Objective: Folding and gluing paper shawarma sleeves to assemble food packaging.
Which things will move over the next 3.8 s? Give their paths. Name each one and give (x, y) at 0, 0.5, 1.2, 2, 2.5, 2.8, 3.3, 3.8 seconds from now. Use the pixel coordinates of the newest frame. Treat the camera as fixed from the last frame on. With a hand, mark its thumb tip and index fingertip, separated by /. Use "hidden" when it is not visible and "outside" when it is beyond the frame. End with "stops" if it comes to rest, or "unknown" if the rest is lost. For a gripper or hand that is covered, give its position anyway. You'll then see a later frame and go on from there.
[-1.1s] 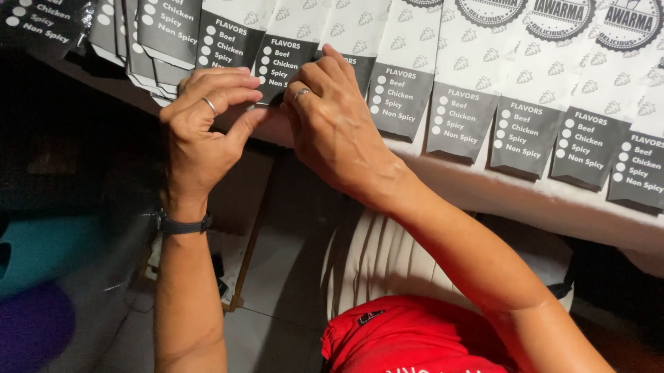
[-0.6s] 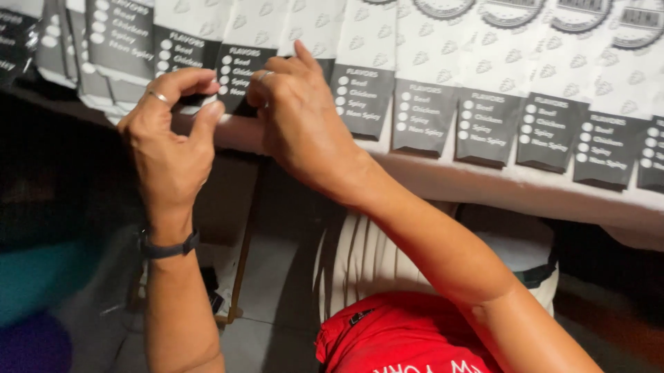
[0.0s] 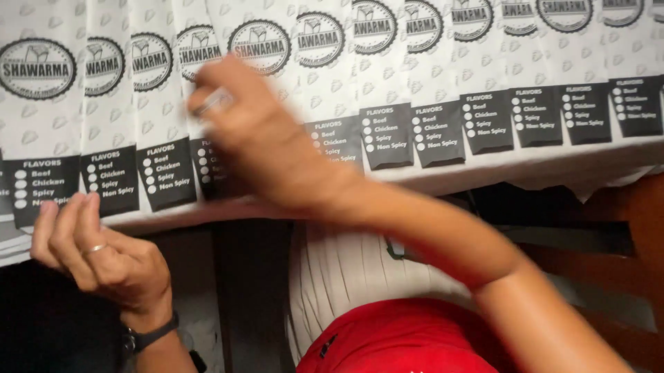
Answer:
left hand: (81, 228)/(90, 199) (254, 195)/(269, 199) (408, 172)/(427, 155) (660, 131)/outside outside (625, 102)/(646, 113) outside outside
right hand: (229, 115)/(210, 117) (535, 163)/(534, 157) unknown

